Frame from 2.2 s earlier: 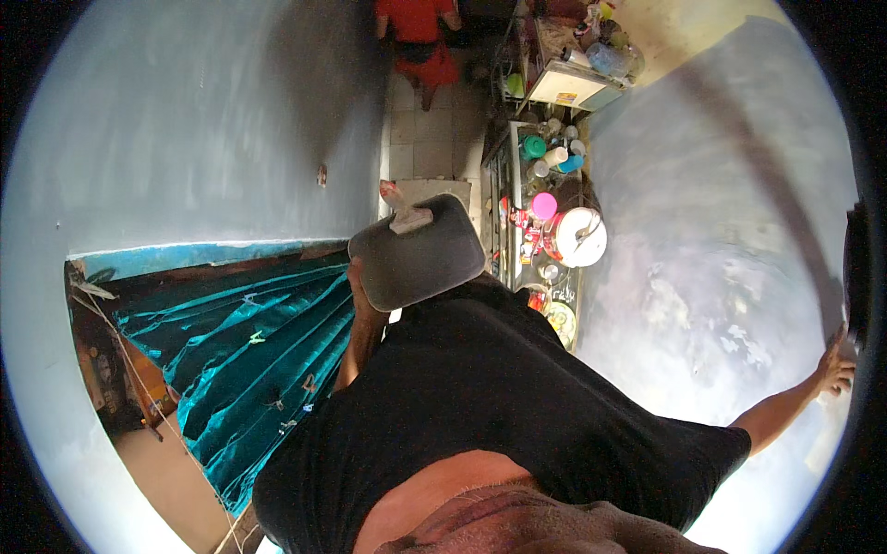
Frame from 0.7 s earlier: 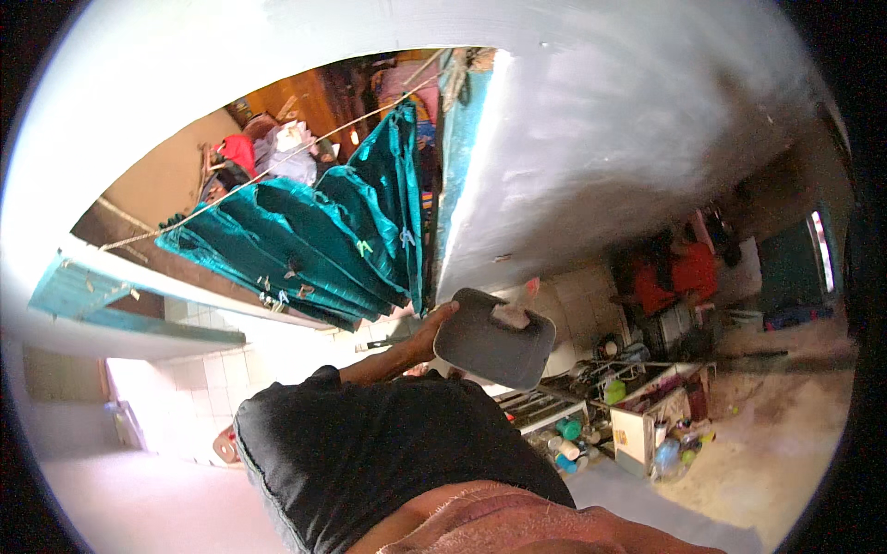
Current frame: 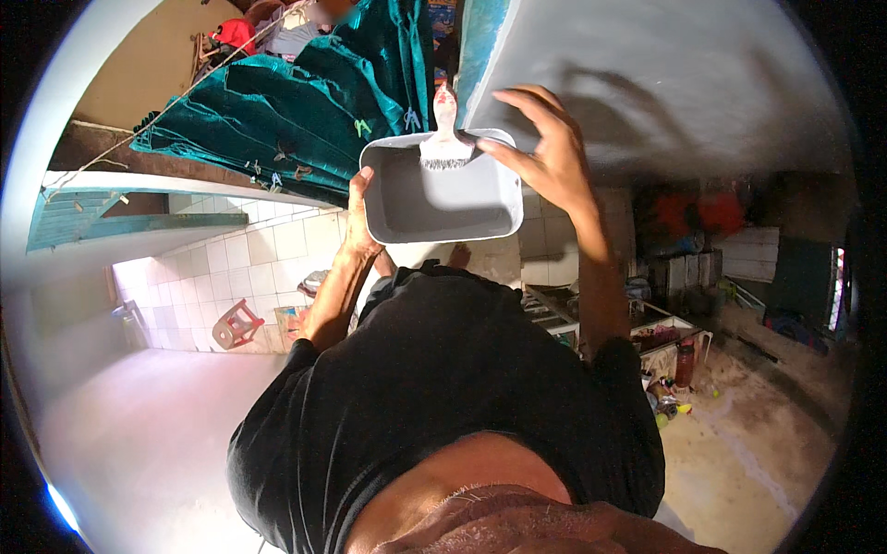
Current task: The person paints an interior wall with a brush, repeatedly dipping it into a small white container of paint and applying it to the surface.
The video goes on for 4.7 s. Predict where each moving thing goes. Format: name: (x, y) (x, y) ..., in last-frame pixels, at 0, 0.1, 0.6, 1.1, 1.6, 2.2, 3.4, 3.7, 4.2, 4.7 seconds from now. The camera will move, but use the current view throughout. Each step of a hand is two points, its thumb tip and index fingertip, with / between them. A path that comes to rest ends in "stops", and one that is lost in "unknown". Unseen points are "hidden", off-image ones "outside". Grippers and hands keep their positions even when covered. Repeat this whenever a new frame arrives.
white rectangular paint container: (441, 188) (436, 195) (399, 196) (388, 193) (387, 187) (391, 188) (395, 182) (403, 181) (395, 201) (397, 200)
paint brush with red and white handle: (445, 132) (439, 139) (384, 167) (395, 173) (382, 208) (453, 153) (407, 191) (378, 198) (386, 178) (393, 179)
left hand: (365, 164)/(404, 155) (363, 169)/(402, 161) (333, 173)/(369, 168) (324, 170)/(360, 164) (326, 165)/(362, 158) (324, 174)/(356, 160) (339, 170)/(366, 158) (337, 170)/(369, 160) (338, 178)/(373, 169) (345, 182)/(375, 172)
right hand: (493, 143)/(506, 96) (456, 141)/(462, 102) (392, 183)/(392, 170) (397, 181)/(398, 169) (382, 216)/(384, 202) (442, 161)/(458, 151) (406, 192)/(416, 181) (370, 199)/(384, 196) (396, 185)/(397, 174) (398, 192)/(400, 178)

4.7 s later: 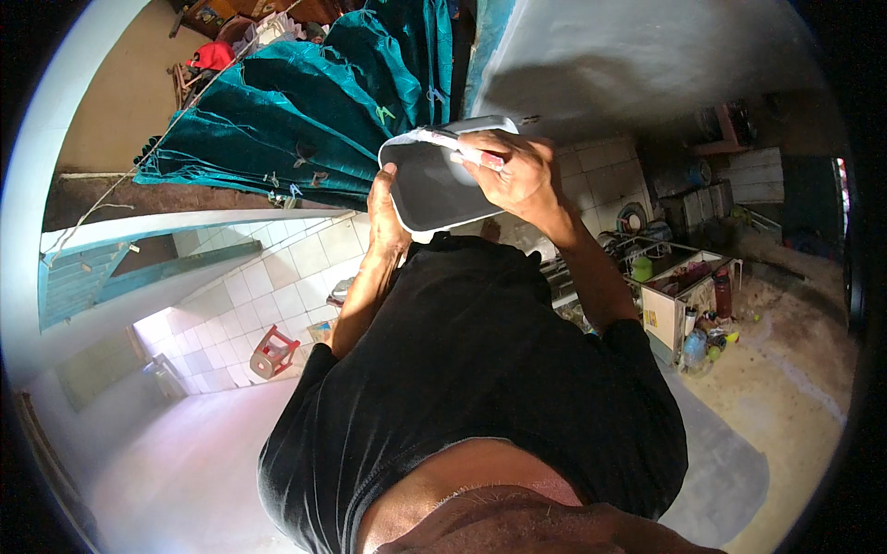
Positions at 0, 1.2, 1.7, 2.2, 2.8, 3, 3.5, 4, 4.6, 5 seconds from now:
white rectangular paint container: (446, 176) (484, 140) (473, 134) (450, 141) (420, 131) (410, 141) (426, 143) (443, 131) (453, 142) (442, 137)
paint brush with red and white handle: (457, 147) (586, 109) (508, 149) (460, 98) (418, 140) (408, 113) (436, 132) (435, 146) (536, 132) (434, 164)
left hand: (389, 166)/(415, 153) (412, 142)/(427, 132) (410, 131)/(438, 122) (397, 123)/(415, 128) (357, 121)/(382, 123) (352, 122)/(376, 127) (371, 121)/(401, 118) (383, 111)/(410, 107) (385, 122)/(414, 116) (370, 121)/(405, 114)
right hand: (463, 160)/(467, 144) (579, 112)/(592, 111) (517, 154)/(520, 138) (471, 112)/(479, 105) (423, 148)/(427, 140) (422, 128)/(425, 109) (438, 134)/(445, 125) (445, 138)/(447, 138) (529, 141)/(542, 138) (442, 174)/(447, 161)

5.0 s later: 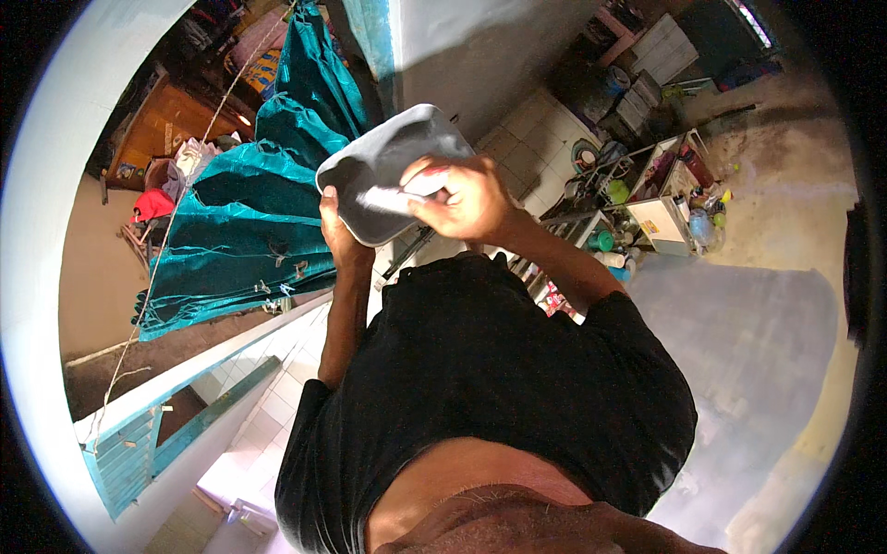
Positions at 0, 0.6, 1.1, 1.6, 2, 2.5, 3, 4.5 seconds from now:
white rectangular paint container: (392, 173) (397, 182) (399, 178) (385, 174) (393, 175) (395, 172) (396, 172) (371, 173)
paint brush with red and white handle: (402, 194) (459, 143) (442, 144) (397, 180) (455, 117) (455, 119) (457, 119) hidden
left hand: (326, 189)/(351, 169) (329, 200)/(352, 180) (328, 191)/(347, 175) (323, 187)/(349, 170) (319, 192)/(341, 170) (325, 193)/(343, 173) (328, 191)/(345, 173) (306, 200)/(323, 184)
right hand: (413, 198)/(412, 185) (460, 148)/(466, 141) (451, 137)/(452, 130) (405, 170)/(407, 162) (452, 119)/(461, 109) (456, 126)/(463, 114) (459, 123)/(466, 112) unknown

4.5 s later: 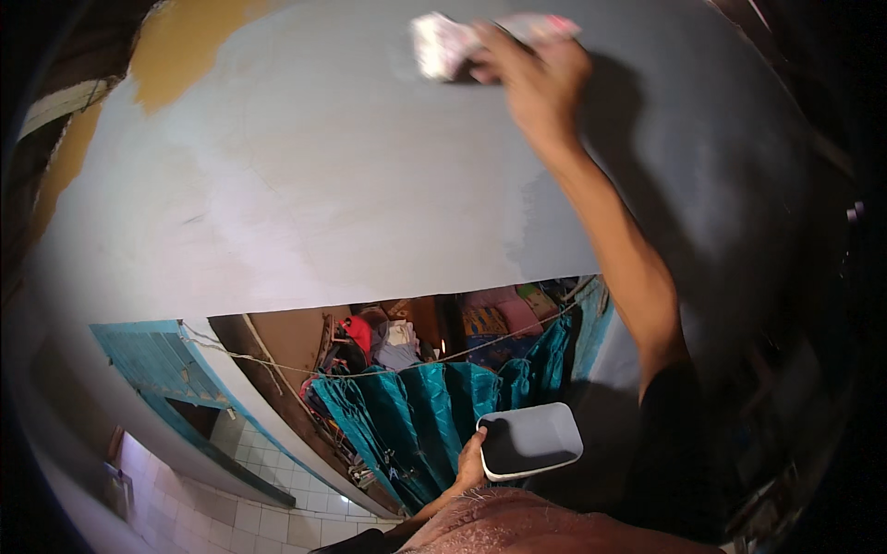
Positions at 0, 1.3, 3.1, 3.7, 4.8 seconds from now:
paint brush with red and white handle: (474, 42) outside (518, 15) outside hidden
right hand: (493, 28)/(492, 32) outside outside (292, 11)/outside outside

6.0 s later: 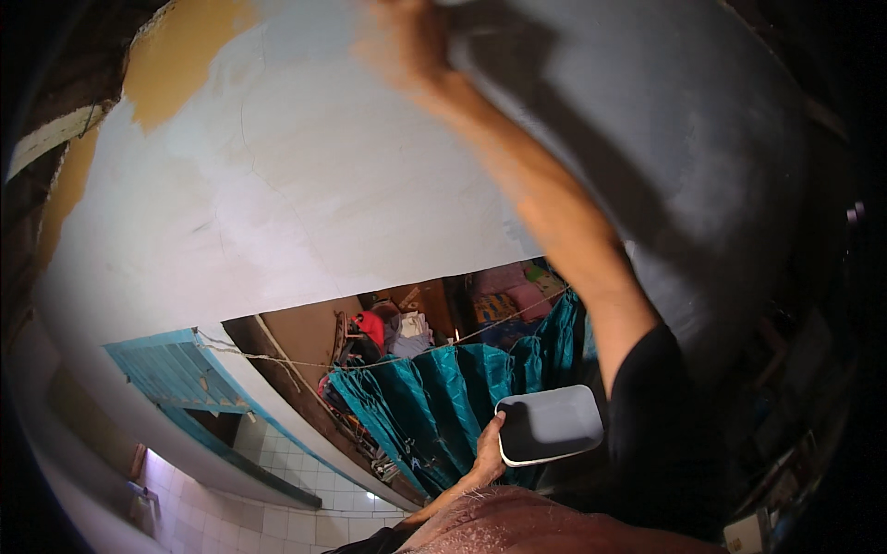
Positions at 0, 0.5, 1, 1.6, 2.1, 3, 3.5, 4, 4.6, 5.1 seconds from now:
white rectangular paint container: (549, 425) (546, 427) (534, 424) (535, 426) (541, 407) (572, 418) (570, 420) (571, 425) (577, 432) (571, 415)
paint brush with red and white handle: hidden hidden hidden hidden (635, 253) (586, 389) (594, 395) (607, 403) (597, 390) (598, 417)
left hand: (497, 414)/(510, 414) (495, 416)/(509, 414) (485, 414)/(498, 413) (485, 414)/(498, 415) (495, 394)/(515, 393) (526, 397)/(545, 396) (528, 400)/(545, 398) (530, 403)/(548, 402) (538, 406)/(554, 406) (531, 398)/(548, 398)
right hand: (354, 15)/(360, 18) outside outside outside (674, 237)/(670, 231) (590, 396)/(588, 389) (598, 401)/(598, 393) (612, 408)/(612, 398) (604, 398)/(603, 388) (605, 422)/(604, 413)

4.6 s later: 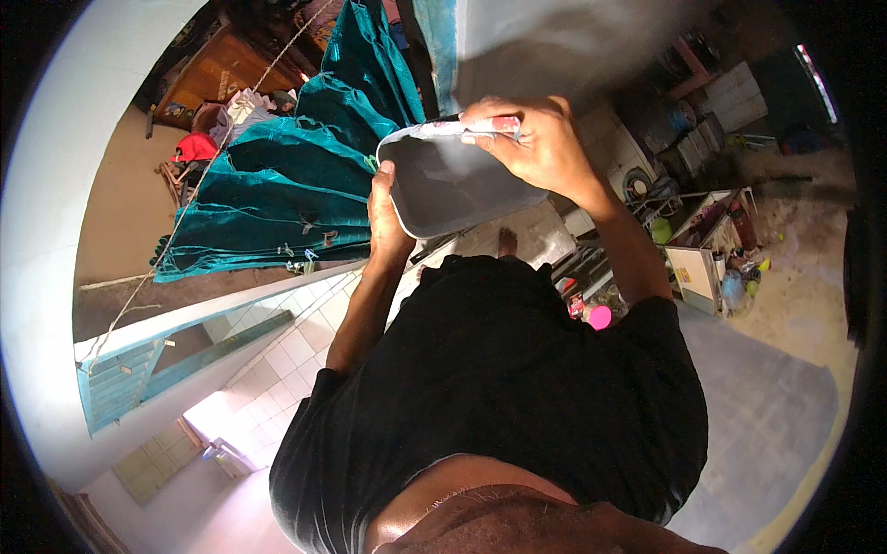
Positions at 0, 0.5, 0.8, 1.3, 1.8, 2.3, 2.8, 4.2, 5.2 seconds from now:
white rectangular paint container: (457, 179) (440, 156) (442, 159) (442, 157) (447, 156) (433, 148) (445, 159) (412, 165) (406, 182)
paint brush with red and white handle: (462, 127) (476, 173) (495, 140) (492, 123) (430, 134) (439, 163) (449, 151) hidden hidden
left hand: (382, 162)/(413, 146) (368, 154)/(400, 137) (363, 159)/(393, 139) (370, 160)/(402, 146) (372, 154)/(398, 146) (357, 151)/(385, 140) (365, 157)/(396, 142) (337, 170)/(362, 162) (330, 186)/(355, 176)
right hand: (478, 139)/(471, 123) (491, 179)/(483, 166) (503, 136)/(506, 130) (496, 136)/(499, 124) (443, 134)/(438, 124) (450, 167)/(445, 155) (461, 155)/(455, 145) unknown

